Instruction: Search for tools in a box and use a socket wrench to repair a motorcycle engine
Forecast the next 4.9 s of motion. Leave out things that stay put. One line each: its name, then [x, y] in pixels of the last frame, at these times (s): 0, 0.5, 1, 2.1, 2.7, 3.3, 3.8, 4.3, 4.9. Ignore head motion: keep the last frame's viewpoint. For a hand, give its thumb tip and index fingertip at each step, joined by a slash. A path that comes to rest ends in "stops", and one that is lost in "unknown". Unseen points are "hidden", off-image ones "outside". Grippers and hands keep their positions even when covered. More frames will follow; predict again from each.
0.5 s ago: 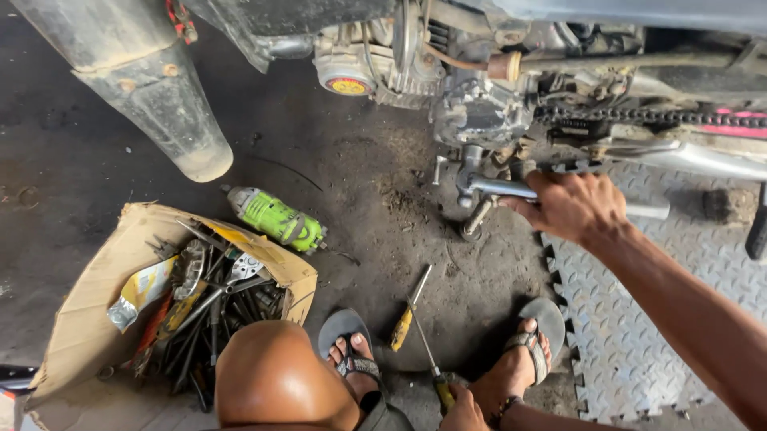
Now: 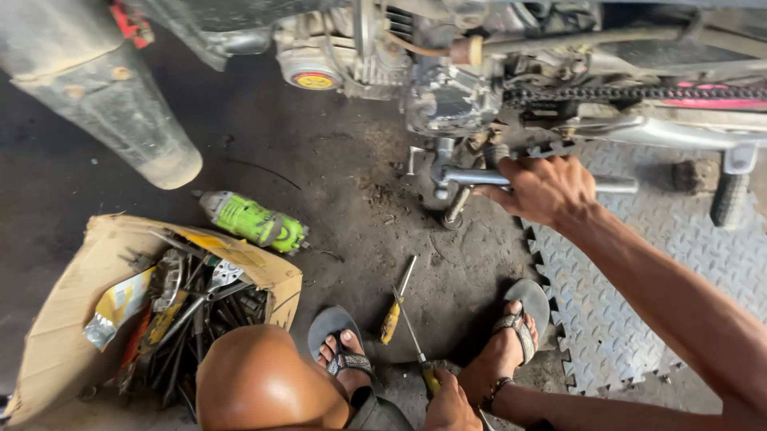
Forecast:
steel ball-peen hammer: [509, 180] [513, 197] [534, 257] [517, 336] [515, 339] [512, 338] [508, 329] [510, 330] [517, 338]
long yellow-and-black screwdriver: hidden hidden [416, 311] [481, 199] [482, 195] [476, 191] stops
right hand: [486, 198]/[519, 183] [494, 206]/[524, 195] [531, 257]/[518, 279] [552, 316]/[510, 317] [552, 321]/[509, 317] [545, 320]/[509, 310] [543, 315]/[519, 304] [536, 305]/[510, 302] [547, 322]/[525, 313]

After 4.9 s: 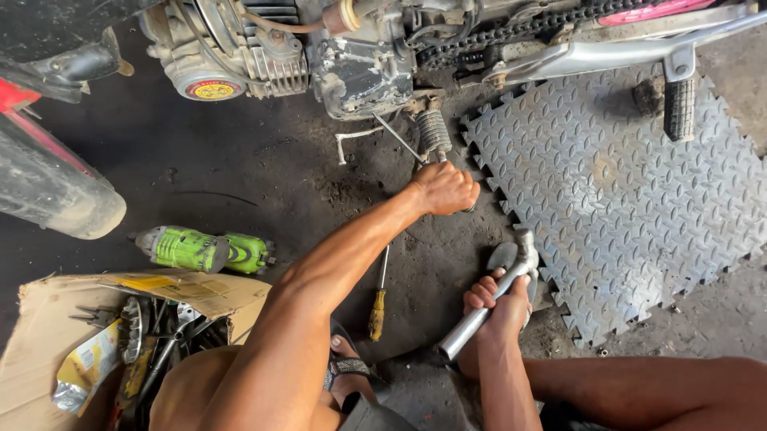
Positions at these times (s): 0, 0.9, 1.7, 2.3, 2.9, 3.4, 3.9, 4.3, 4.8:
steel ball-peen hammer: [493, 297] [474, 267] [477, 286] [495, 274] [475, 245] [450, 230] stops
short yellow-handled screwdriver: [381, 291] [381, 291] [381, 291] [381, 291] [381, 291] [417, 261] [383, 165] [383, 158] [383, 189]
long yellow-and-black screwdriver: [418, 158] [418, 152] [413, 149] [419, 147] [388, 200] [351, 275] stops
left hand: [458, 189]/[461, 192] [463, 186]/[465, 188] [465, 182]/[465, 186] [471, 177]/[471, 180] [426, 224]/[430, 224] [396, 225]/[381, 214] [382, 124]/[383, 118] [380, 138]/[375, 122] [376, 128]/[385, 123]
right hand: [523, 273]/[498, 269] [502, 249]/[482, 258] [494, 256]/[471, 270] [508, 240]/[485, 258] [463, 250]/[479, 237] [404, 267]/[415, 265] [387, 170]/[373, 189] [385, 163]/[370, 159] [391, 182]/[379, 207]

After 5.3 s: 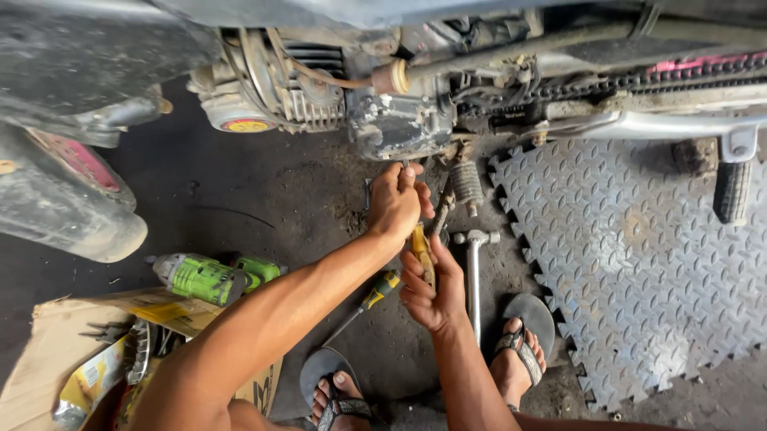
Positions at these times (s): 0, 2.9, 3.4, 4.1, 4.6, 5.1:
chrome ratchet wrench: [176, 371] [176, 371] [176, 371] [176, 371] [162, 374] outside
chrome socket: hidden [422, 274] [422, 274] [422, 274] [422, 274] [414, 246]
left hand: [404, 167]/[421, 167] [409, 153]/[399, 145] [401, 156]/[390, 150] [303, 282]/[294, 249] [223, 302]/[209, 295] outside

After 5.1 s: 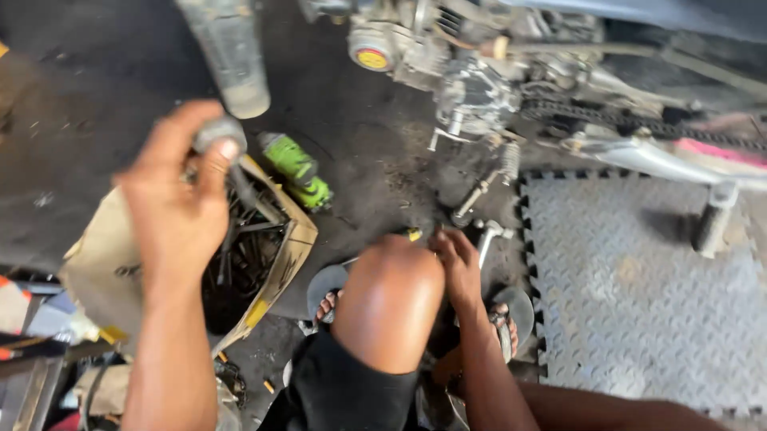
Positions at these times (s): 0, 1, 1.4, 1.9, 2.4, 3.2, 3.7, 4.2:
chrome ratchet wrench: [240, 180] [494, 154] [487, 148] [487, 140] [480, 145] [498, 142] [518, 123] [413, 134]
chrome socket: [440, 206] [449, 131] [447, 133] [449, 131] [453, 133] [458, 142] [468, 134] [456, 124]
left hand: [234, 149]/[223, 118] [442, 156]/[436, 140] [442, 155]/[437, 139] [445, 152]/[438, 137] [443, 154]/[439, 137] [450, 145]/[443, 130] [457, 145]/[447, 132] [457, 151]/[442, 136]
right hand: [443, 236]/[437, 232] [611, 139]/[571, 168] [604, 134]/[567, 162] [586, 107]/[542, 144] [594, 132]/[556, 168] [604, 139]/[576, 136] [665, 91]/[643, 123] [326, 100]/[337, 112]

